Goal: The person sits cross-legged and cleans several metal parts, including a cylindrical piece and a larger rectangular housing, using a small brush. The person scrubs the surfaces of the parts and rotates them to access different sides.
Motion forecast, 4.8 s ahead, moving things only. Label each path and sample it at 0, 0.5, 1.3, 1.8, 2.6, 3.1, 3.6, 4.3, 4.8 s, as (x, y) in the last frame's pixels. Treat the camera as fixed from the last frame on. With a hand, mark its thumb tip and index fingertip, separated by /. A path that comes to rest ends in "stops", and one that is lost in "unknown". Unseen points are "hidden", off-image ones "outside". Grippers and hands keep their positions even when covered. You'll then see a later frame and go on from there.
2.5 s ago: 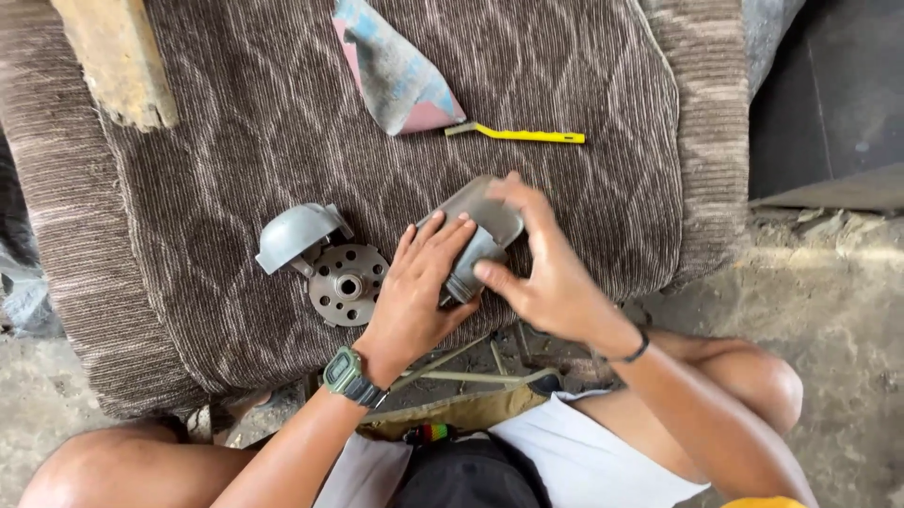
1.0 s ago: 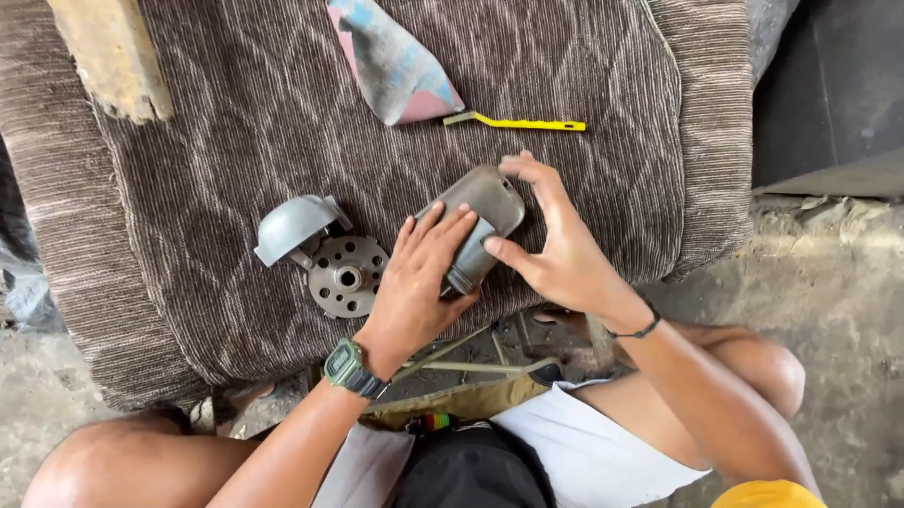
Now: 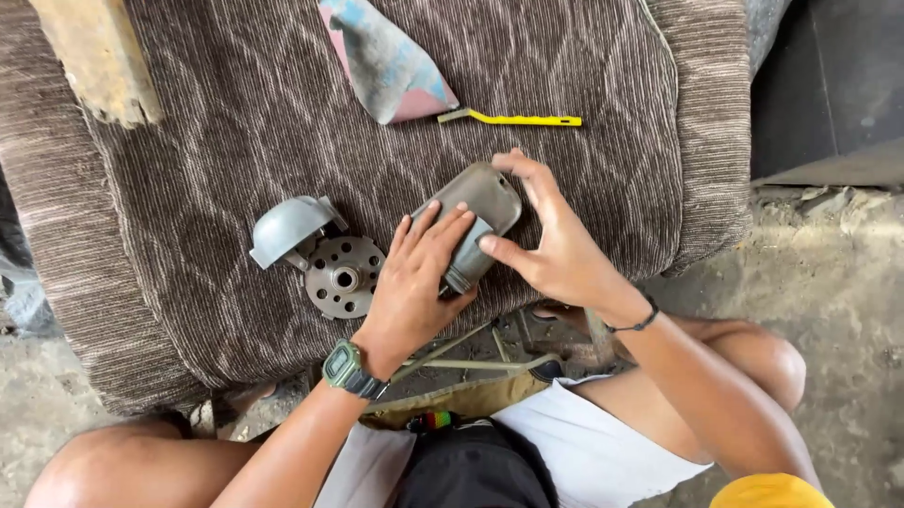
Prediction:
right hand: (473, 250)/(482, 171) (476, 250)/(482, 172) (482, 250)/(486, 173) (481, 247)/(492, 167) (473, 254)/(488, 175) (470, 255)/(485, 178) (469, 259)/(483, 182) (467, 263)/(483, 181) (452, 262)/(464, 184)

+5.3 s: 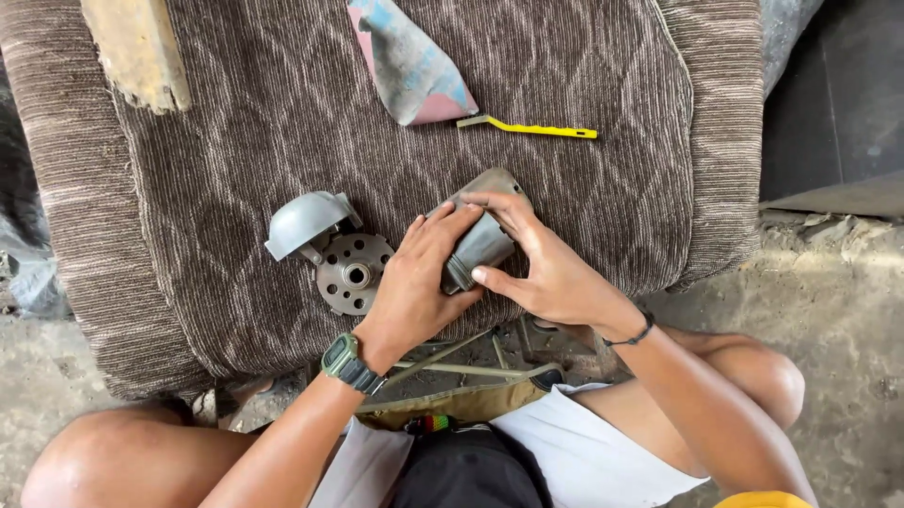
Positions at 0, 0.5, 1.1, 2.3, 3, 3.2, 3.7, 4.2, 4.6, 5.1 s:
right hand: (471, 271)/(464, 193) (472, 270)/(467, 198) (479, 252)/(484, 181) (475, 266)/(493, 184) (489, 249)/(507, 170) (482, 258)/(496, 177) (477, 263)/(487, 188) (476, 264)/(489, 185) (481, 253)/(500, 172) (482, 255)/(499, 174)

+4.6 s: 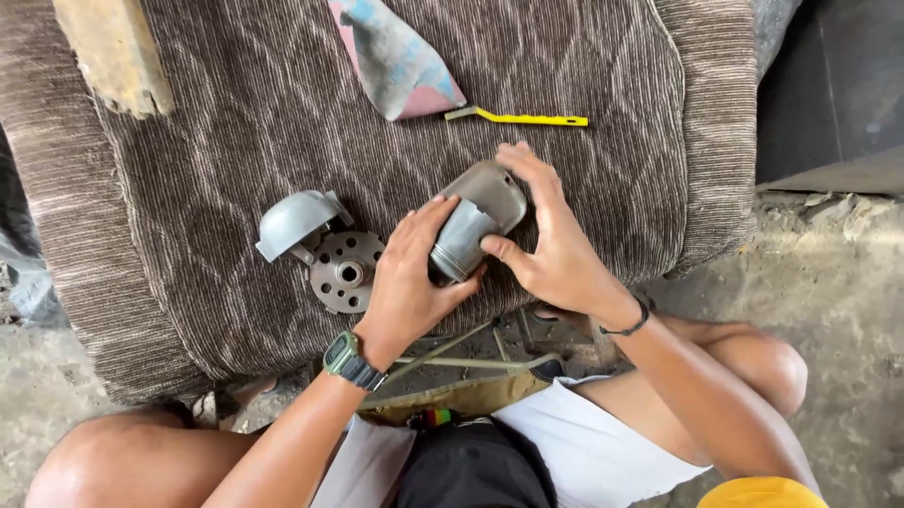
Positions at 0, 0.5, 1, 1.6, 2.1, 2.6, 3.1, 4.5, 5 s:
right hand: (470, 247)/(486, 163) (471, 248)/(485, 166) (471, 248)/(483, 169) (479, 238)/(486, 179) (476, 253)/(476, 223) (488, 240)/(483, 225) (489, 241)/(488, 244) (485, 250)/(483, 246) (486, 246)/(491, 248)

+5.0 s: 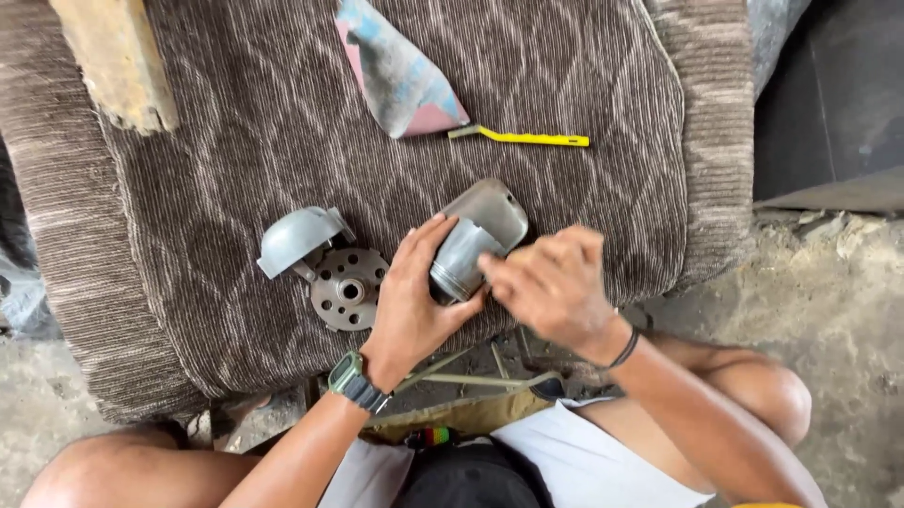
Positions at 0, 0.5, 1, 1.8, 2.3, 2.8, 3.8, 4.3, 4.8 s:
small scrap of sandpaper: hidden hidden hidden (499, 244) (519, 235) (513, 232) (491, 253) hidden hidden
right hand: (491, 267)/(495, 268) (492, 263)/(489, 256) (493, 266)/(489, 258) (505, 244)/(493, 242) (522, 241)/(511, 239) (519, 244)/(510, 235) (495, 257)/(493, 249) (497, 265)/(481, 265) (500, 262)/(482, 259)

